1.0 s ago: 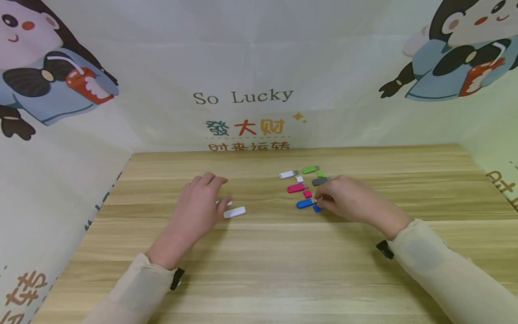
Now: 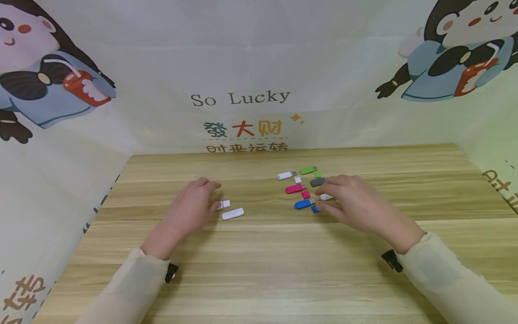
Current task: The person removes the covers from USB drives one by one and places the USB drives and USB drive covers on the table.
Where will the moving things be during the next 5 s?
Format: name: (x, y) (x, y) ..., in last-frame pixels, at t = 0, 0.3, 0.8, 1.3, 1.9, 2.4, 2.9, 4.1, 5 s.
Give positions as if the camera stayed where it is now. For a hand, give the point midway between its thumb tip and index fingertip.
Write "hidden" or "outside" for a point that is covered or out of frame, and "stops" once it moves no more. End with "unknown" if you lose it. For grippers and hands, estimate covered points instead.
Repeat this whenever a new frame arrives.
white USB drive: (220, 205) (220, 205) (218, 205) (218, 204) (228, 194) (247, 187) (264, 185) (291, 186) (293, 187)
white USB drive cap: (227, 203) (227, 203) (226, 203) (226, 202) (239, 192) (256, 185) (273, 183) (300, 185) (301, 187)
left hand: (217, 192) (217, 197) (217, 202) (217, 203) (228, 193) (244, 187) (259, 184) (286, 185) (289, 186)

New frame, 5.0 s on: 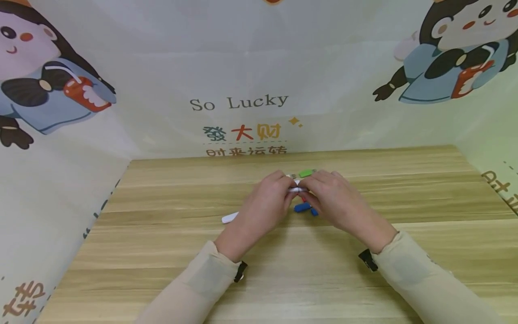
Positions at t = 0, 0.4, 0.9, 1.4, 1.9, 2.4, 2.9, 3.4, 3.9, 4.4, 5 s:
white USB drive: (291, 190) (294, 190) (296, 190) (296, 191) (296, 191) (295, 191) (291, 188) (284, 185) (273, 180) (265, 175) (263, 179)
white USB drive cap: (300, 190) (302, 190) (304, 190) (304, 190) (305, 190) (306, 190) (307, 187) (307, 185) (313, 186) (320, 191) (326, 198)
left hand: (288, 189) (288, 189) (290, 189) (291, 189) (292, 189) (291, 189) (288, 188) (280, 185) (269, 180) (261, 176) (257, 177)
right hand: (288, 190) (289, 189) (289, 190) (290, 190) (291, 190) (291, 190) (290, 190) (292, 189) (299, 189) (306, 192) (313, 198)

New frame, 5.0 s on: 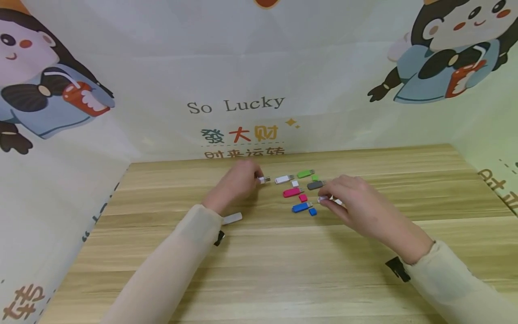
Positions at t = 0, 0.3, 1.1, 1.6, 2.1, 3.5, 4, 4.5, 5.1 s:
white USB drive cap: (323, 198) (325, 199) (325, 200) (323, 201) (316, 199) (282, 182) (273, 184) (271, 189) (271, 191)
left hand: (255, 178) (256, 179) (256, 180) (256, 180) (255, 180) (244, 181) (236, 192) (232, 196) (229, 198)
right hand: (310, 198) (312, 199) (311, 201) (310, 202) (303, 199) (273, 185) (266, 184) (263, 188) (263, 187)

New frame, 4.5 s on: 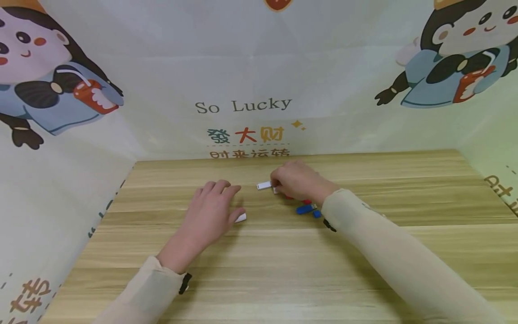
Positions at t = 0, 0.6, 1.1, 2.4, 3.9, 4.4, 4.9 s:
left hand: (237, 196) (235, 197) (235, 199) (235, 200) (232, 216) (233, 216) (238, 209)
right hand: (267, 188) (267, 188) (267, 185) (282, 187) (303, 204) stops

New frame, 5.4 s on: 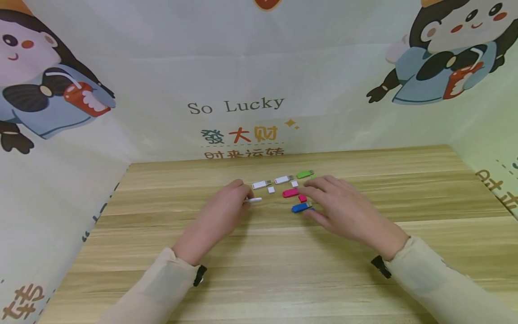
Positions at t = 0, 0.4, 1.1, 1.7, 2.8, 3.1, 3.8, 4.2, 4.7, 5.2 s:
white USB drive: (249, 201) (263, 197) (276, 194) (280, 192) (284, 193) (284, 193) (279, 192) (273, 192) (265, 192) (262, 192)
white USB drive cap: (258, 200) (271, 195) (285, 193) (288, 191) (291, 193) (291, 193) (291, 191) (295, 191) (301, 193) (307, 199)
left hand: (247, 200) (258, 196) (271, 194) (276, 192) (280, 191) (279, 191) (275, 192) (269, 192) (262, 193) (258, 192)
right hand: (292, 200) (286, 198) (277, 191) (276, 190) (278, 192) (278, 193) (277, 192) (281, 192) (288, 194) (296, 200)

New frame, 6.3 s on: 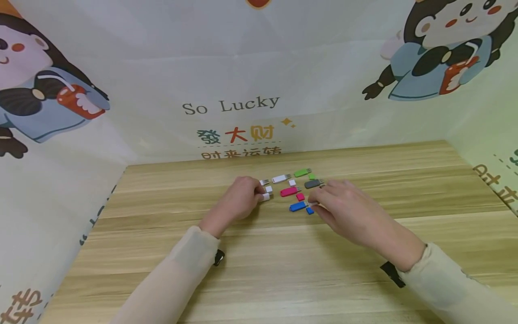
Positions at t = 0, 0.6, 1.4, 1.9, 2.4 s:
white USB drive cap: (312, 203) (311, 205) (301, 203) (290, 197) hidden
left hand: (258, 194) (258, 193) (255, 191) (248, 188) (239, 190)
right hand: (301, 204) (300, 205) (291, 204) (279, 199) unknown

